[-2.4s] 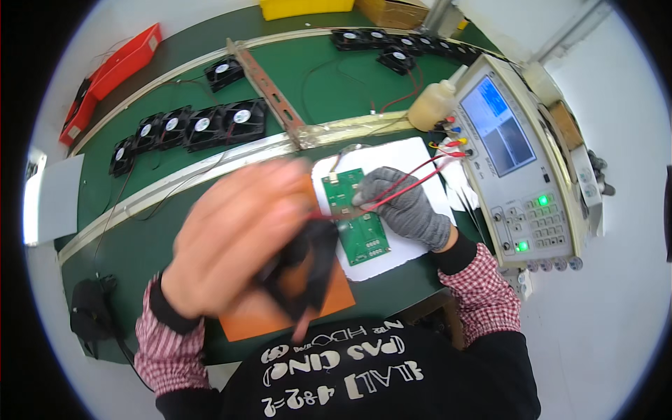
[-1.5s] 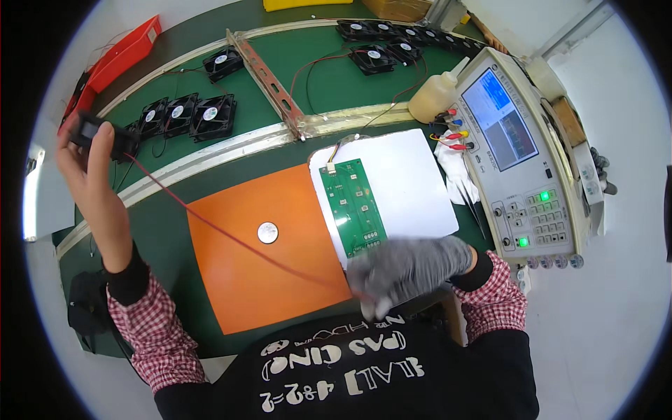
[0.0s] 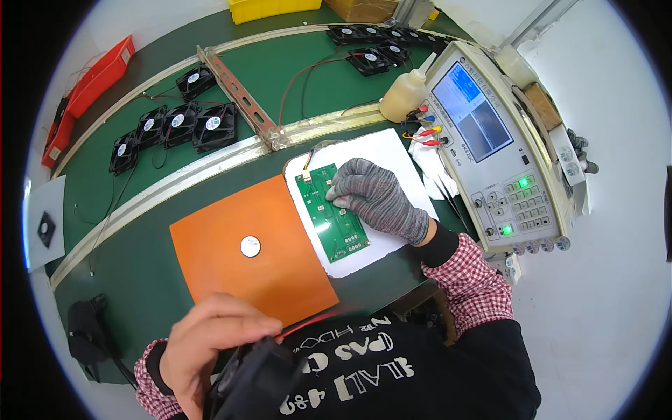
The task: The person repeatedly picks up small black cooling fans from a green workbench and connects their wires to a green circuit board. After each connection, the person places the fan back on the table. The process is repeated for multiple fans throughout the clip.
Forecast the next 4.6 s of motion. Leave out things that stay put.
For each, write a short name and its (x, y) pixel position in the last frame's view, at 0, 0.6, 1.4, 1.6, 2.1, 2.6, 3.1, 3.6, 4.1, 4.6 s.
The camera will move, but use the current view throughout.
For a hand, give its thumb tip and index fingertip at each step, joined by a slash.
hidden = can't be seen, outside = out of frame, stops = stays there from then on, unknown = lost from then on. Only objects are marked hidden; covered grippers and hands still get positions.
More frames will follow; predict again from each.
black cooling fan: (257, 383) (302, 107) (359, 40) stops
black cooling fan: (215, 127) (215, 127) (128, 192) (235, 239) (251, 350) (213, 351) (333, 36) stops
black cooling fan: (181, 124) (181, 124) (181, 124) (181, 124) (181, 124) (181, 124) (215, 123) (77, 178) (262, 257) (204, 312)
left hand: (279, 414)/(249, 314) (279, 164)/(282, 82) (156, 202)/(108, 153) (251, 265)/(222, 195) (282, 397)/(244, 291) outside/(239, 292) (206, 139)/(213, 98) (75, 172)/(62, 176) (281, 289)/(262, 216) (265, 381)/(161, 250)
right hand: (339, 204)/(334, 197) (343, 197)/(339, 189) (351, 183)/(345, 176) (336, 197)/(336, 190) (333, 208)/(339, 197) (333, 207)/(337, 196) (341, 196)/(339, 164) (358, 300)/(347, 293) (337, 206)/(327, 193) (336, 203)/(333, 197)

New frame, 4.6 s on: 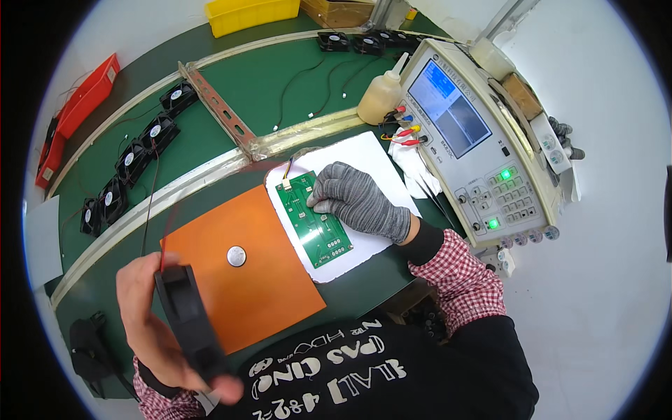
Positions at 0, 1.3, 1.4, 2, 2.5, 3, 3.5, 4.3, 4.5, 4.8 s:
black cooling fan: (159, 133) (121, 235) (68, 225) (241, 257) (196, 363) (194, 346) (274, 52) stops
black cooling fan: (132, 162) (132, 162) (132, 162) (132, 162) (132, 162) (132, 162) (182, 131) (153, 243) (74, 206) (216, 255)
left hand: (251, 387)/(147, 267) (156, 245)/(87, 226) (70, 219)/(49, 224) (267, 295)/(235, 218) (201, 372)/(173, 292) (239, 366)/(201, 288) (188, 147)/(175, 116) (225, 229)/(132, 176) (64, 199)/(60, 200) (208, 226)/(207, 220)
right hand: (318, 210)/(315, 205) (350, 320)/(339, 315) (353, 310)/(344, 306) (320, 210)/(310, 205) (314, 214)/(308, 208) (316, 213)/(311, 205) (324, 199)/(325, 184) (333, 321)/(303, 307) (339, 287)/(332, 276) (320, 207)/(316, 196)

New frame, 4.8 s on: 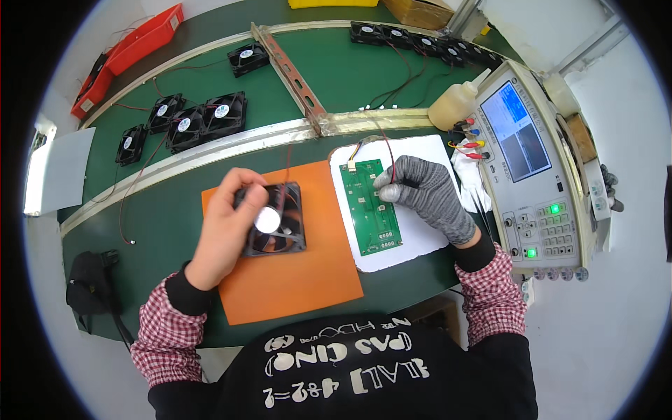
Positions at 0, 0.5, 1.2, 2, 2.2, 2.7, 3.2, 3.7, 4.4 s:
black cooling fan: (270, 219) (289, 221) (249, 351) (464, 60) stops
black cooling fan: (224, 114) (224, 114) (224, 114) (335, 212) (317, 218) (282, 230) (297, 273) (232, 287) (392, 32)
black cooling fan: (186, 128) (186, 128) (186, 128) (186, 128) (186, 128) (186, 128) (186, 128) (186, 128) (349, 272)
left hand: (266, 188)/(263, 182) (303, 256)/(296, 184) (79, 271)/(231, 276) (330, 224)/(369, 187) (308, 327)/(347, 329) (263, 218)/(294, 197) (299, 306)/(272, 223) (255, 308)/(220, 219) (283, 251)/(288, 258)
right hand: (383, 197)/(380, 185) (374, 200)/(371, 190) (370, 200)/(374, 193) (386, 195)/(395, 145) (366, 267)/(340, 246) (378, 197)/(377, 188) (378, 201)/(380, 194) (373, 201)/(376, 195) (373, 231)/(353, 206)

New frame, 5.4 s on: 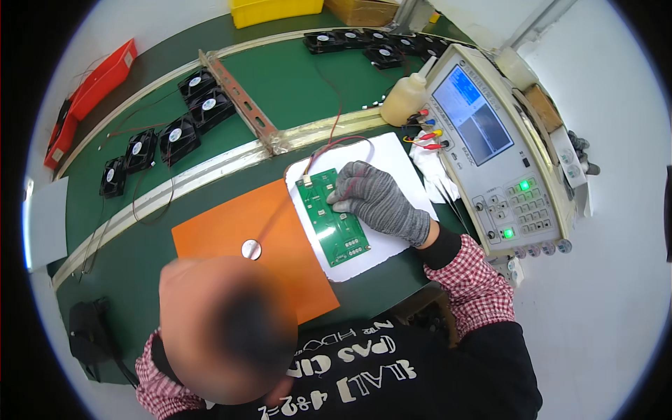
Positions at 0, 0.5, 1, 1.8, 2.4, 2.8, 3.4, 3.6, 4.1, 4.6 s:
black cooling fan: (250, 331) (156, 360) (338, 48) stops
black cooling fan: (211, 108) (211, 108) (211, 108) (162, 207) (253, 264) (230, 338) (292, 169) (325, 41) stops
black cooling fan: (178, 139) (178, 139) (178, 139) (178, 139) (178, 139) (178, 139) (178, 139) (199, 176) (307, 311) (248, 260)
left hand: (267, 361)/(228, 271) (84, 292)/(216, 363) (229, 117)/(212, 72) (163, 223)/(176, 188) (265, 297)/(244, 221) (236, 370)/(198, 280) (276, 210)/(261, 134) (222, 168)/(212, 148) (271, 320)/(262, 315) (217, 273)/(216, 265)
right hand: (336, 210)/(334, 202) (334, 211)/(330, 203) (336, 200)/(337, 189) (352, 202)/(344, 193) (333, 211)/(336, 200) (333, 210)/(334, 200) (335, 205)/(336, 197) (346, 190)/(348, 176) (339, 231)/(316, 219) (337, 207)/(338, 198)

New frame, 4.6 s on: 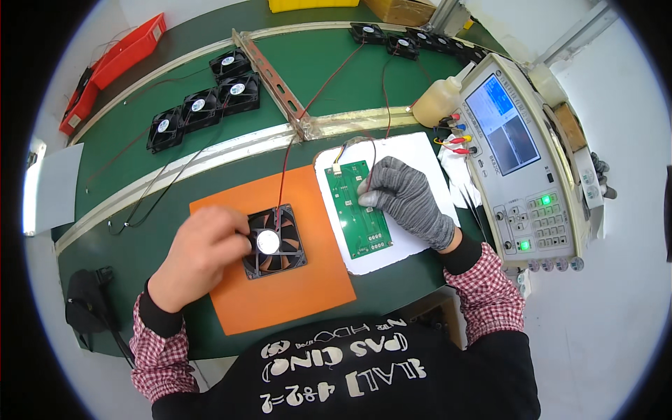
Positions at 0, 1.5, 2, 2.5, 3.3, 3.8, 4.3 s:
black cooling fan: (239, 92) (251, 106) (89, 155) (273, 236) (230, 355) (329, 243) (374, 40)
black cooling fan: (202, 108) (202, 108) (202, 108) (202, 108) (202, 108) (202, 108) (323, 141)
left hand: (235, 253)/(235, 244) (252, 118)/(249, 77) (83, 162)/(70, 154) (290, 270)/(276, 199) (140, 349)/(255, 340) (314, 242)/(329, 174) (322, 176)/(314, 106)
right hand: (364, 199)/(366, 190) (375, 182)/(379, 157) (383, 323)/(370, 315) (366, 198)/(355, 184) (364, 200)/(361, 193) (367, 199)/(365, 194) (362, 222)/(353, 191)

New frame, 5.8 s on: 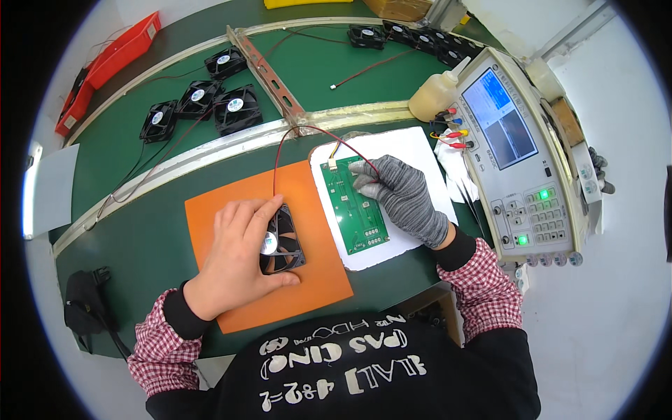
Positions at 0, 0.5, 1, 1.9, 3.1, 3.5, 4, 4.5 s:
black cooling fan: (275, 241) (282, 260) (187, 363) (358, 46) stops
black cooling fan: (237, 109) (237, 109) (237, 109) (371, 274) (267, 368) (173, 333) (336, 77) (330, 43)
black cooling fan: (198, 99) (198, 99) (198, 99) (198, 99) (198, 99) (198, 99) (198, 99) (351, 227)
left hand: (289, 281)/(283, 199) (290, 303)/(267, 232) (93, 284)/(246, 374) (333, 302)/(377, 298) (273, 353)/(255, 287) (180, 341)/(223, 345) (281, 110)/(276, 54) (338, 230)/(320, 144)
right hand: (363, 191)/(355, 170) (362, 195)/(353, 183) (359, 196)/(356, 190) (350, 241)/(329, 205) (357, 198)/(357, 191) (356, 197)/(356, 189) (367, 183)/(368, 176) (348, 268)/(332, 248)

